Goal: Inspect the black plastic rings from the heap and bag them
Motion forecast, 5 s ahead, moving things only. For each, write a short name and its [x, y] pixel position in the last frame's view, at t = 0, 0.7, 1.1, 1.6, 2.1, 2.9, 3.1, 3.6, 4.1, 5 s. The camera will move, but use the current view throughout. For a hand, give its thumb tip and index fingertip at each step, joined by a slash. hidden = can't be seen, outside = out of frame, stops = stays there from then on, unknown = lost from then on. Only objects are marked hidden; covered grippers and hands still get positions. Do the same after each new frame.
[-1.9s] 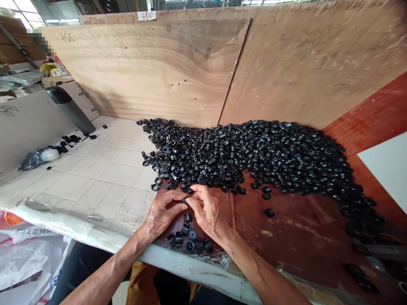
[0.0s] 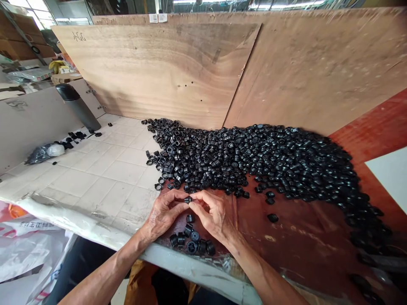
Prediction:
small bunch of black plastic rings: [191, 241] [186, 236] [186, 262] hidden hidden hidden hidden hidden hidden hidden
left hand: [188, 202]/[189, 198] [191, 219]/[200, 212] [190, 243]/[198, 252] [159, 219]/[159, 217] [180, 195]/[171, 174] [183, 221]/[182, 203] [183, 213]/[186, 206] [181, 213]/[185, 206] [174, 208]/[178, 202] [179, 215]/[179, 205]
right hand: [192, 201]/[189, 200] [201, 237]/[206, 217] [181, 269]/[185, 249] [185, 278]/[185, 262] [215, 196]/[228, 179] [197, 204]/[198, 199] [196, 211]/[192, 205] [190, 211]/[188, 211] [192, 204]/[187, 198] [185, 212]/[185, 208]

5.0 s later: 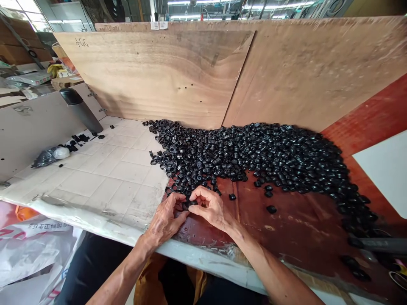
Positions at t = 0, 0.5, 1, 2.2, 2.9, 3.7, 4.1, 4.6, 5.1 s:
left hand: [185, 211]/[185, 201] [186, 210]/[182, 200] [185, 209]/[186, 202] [184, 209]/[184, 201] [184, 213]/[188, 206] [189, 211]/[191, 207] [188, 213]/[190, 209] [187, 212]/[187, 202] [186, 210]/[183, 200]
right hand: [192, 207]/[192, 204] [190, 205]/[188, 205] [188, 203]/[186, 199] [188, 204]/[195, 216] [190, 208]/[190, 208] [220, 226]/[217, 224] [202, 209]/[199, 207] [195, 205]/[197, 203] [192, 204]/[194, 204]

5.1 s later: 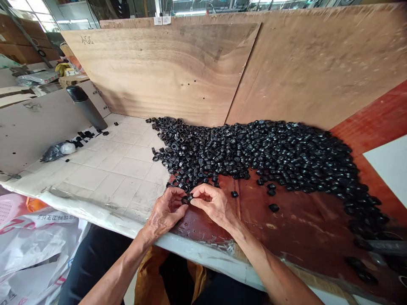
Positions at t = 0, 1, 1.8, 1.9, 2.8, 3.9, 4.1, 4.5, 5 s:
right hand: [192, 200]/[194, 200] [191, 200]/[190, 200] [190, 197]/[191, 198] [190, 196]/[190, 201] [191, 196]/[189, 193] [191, 196]/[191, 209] [189, 200]/[187, 198] [191, 197]/[191, 201] [190, 199]/[191, 203]

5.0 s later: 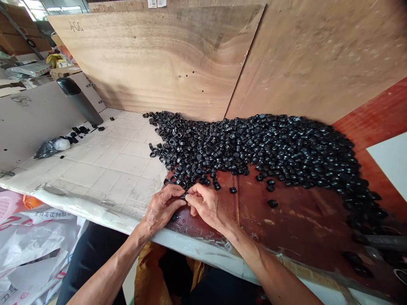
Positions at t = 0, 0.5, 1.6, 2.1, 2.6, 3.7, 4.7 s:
black plastic ring: [184, 197] [184, 199] [180, 223] stops
black plastic ring: hidden hidden [177, 200] [182, 191] [184, 193] stops
right hand: [187, 196]/[188, 200] [185, 198]/[187, 199] [198, 201]/[195, 200] [190, 193]/[192, 190] [186, 194]/[185, 187] [188, 194]/[187, 198] [186, 197]/[191, 202]

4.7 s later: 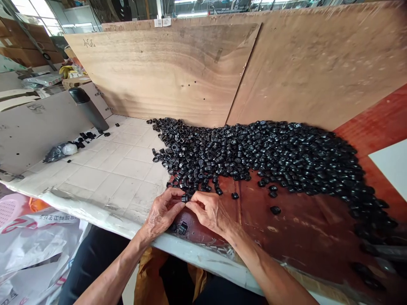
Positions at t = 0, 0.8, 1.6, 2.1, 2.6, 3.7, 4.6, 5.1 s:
right hand: [188, 202]/[192, 207] [188, 203]/[189, 205] [196, 201]/[194, 198] [193, 201]/[193, 202] [191, 203]/[185, 200] [189, 199]/[187, 201] [189, 200]/[188, 201] [187, 201]/[193, 209]

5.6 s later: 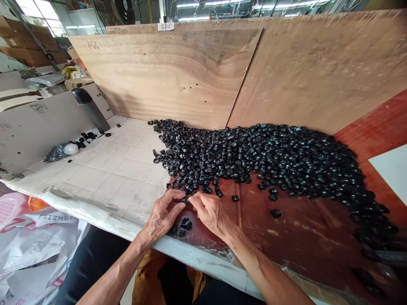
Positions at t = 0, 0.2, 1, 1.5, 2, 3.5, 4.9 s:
black plastic ring: [185, 200] [185, 200] [186, 201] [187, 203] [188, 209] hidden hidden
left hand: [183, 203]/[184, 199] [183, 203]/[184, 198] [184, 203]/[185, 199] [186, 206]/[187, 202] [189, 212]/[191, 211] [186, 204]/[186, 198] [184, 204]/[185, 199]
right hand: [191, 199]/[190, 206] [189, 201]/[192, 209] [190, 203]/[189, 204] [189, 202]/[190, 204] [188, 206]/[194, 213] [191, 201]/[189, 200] [189, 203]/[190, 205]

